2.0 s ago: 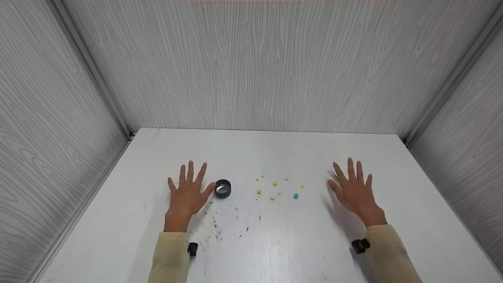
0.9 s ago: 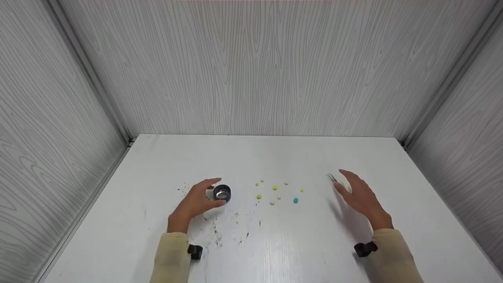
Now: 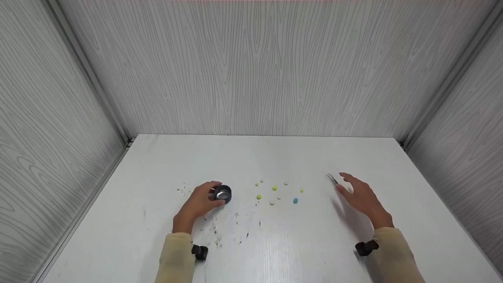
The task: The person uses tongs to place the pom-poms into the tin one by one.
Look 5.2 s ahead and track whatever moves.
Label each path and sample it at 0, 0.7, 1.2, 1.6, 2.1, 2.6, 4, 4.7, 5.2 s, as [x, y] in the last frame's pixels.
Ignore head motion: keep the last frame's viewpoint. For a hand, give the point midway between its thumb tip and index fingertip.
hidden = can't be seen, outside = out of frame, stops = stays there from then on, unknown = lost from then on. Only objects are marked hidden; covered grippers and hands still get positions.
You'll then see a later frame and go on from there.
small metal tongs: [335, 181] [335, 181] [335, 181] [336, 181] [335, 181] [335, 180] [313, 181] [306, 183] [300, 180]
right hand: [335, 175] [337, 177] [335, 178] [334, 180] [334, 181] [334, 178] [310, 179] [303, 181] [297, 178]

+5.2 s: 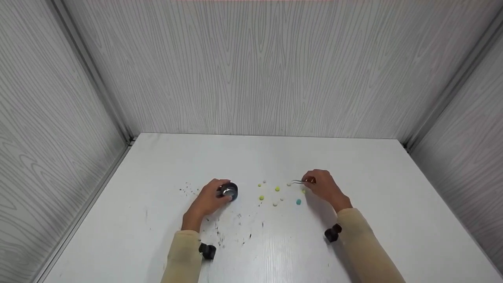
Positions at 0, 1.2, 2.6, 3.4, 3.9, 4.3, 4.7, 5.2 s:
small metal tongs: [303, 182] [301, 181] [300, 184] [291, 182] [276, 180] [262, 182] [249, 184] [240, 187]
white pom-pom: [288, 185] [288, 185] [289, 188] [279, 184] [264, 182] [250, 184] [238, 186] [230, 190]
right hand: [300, 179] [298, 179] [298, 180] [287, 179] [274, 177] [260, 178] [246, 179] [239, 181]

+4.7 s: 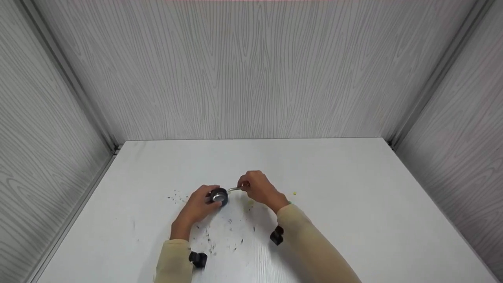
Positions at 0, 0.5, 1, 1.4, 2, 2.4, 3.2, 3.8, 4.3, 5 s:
small metal tongs: [239, 188] [230, 192] [229, 192] [229, 190] [250, 184] [260, 184] [267, 192] [267, 196] stops
white pom-pom: [228, 191] [220, 195] stops
right hand: [236, 183] [229, 186] [225, 186] [227, 185] [246, 181] [255, 182] [262, 189] [263, 192] stops

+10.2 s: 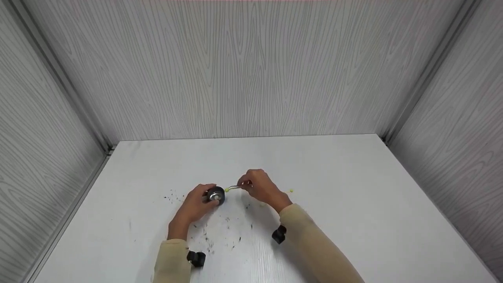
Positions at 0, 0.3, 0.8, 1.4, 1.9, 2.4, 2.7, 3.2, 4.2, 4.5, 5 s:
small metal tongs: [240, 186] [236, 186] [231, 189] [228, 190] [232, 189] [245, 184] [253, 182] [266, 185] [273, 193] [274, 195] [274, 197]
yellow pom-pom: [227, 189] [224, 190] [218, 193] [216, 196] stops
right hand: [236, 182] [233, 183] [227, 184] [225, 185] [229, 184] [241, 180] [249, 179] [261, 182] [268, 190] [268, 192] [270, 194]

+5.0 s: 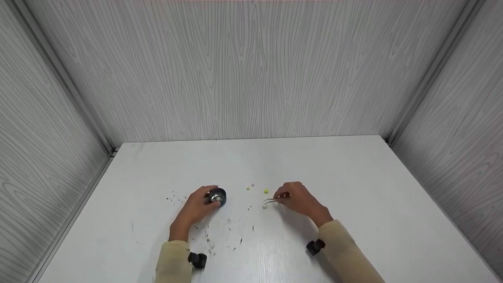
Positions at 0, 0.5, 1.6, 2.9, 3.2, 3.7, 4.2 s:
small metal tongs: [276, 199] [277, 200] [277, 199] [270, 189] [265, 188] [258, 187] [249, 187]
white pom-pom: [264, 206] [264, 206] [264, 206] [256, 195] [251, 193] [244, 191] [235, 192]
right hand: [271, 196] [273, 197] [273, 196] [265, 186] [261, 185] [252, 184] [244, 184]

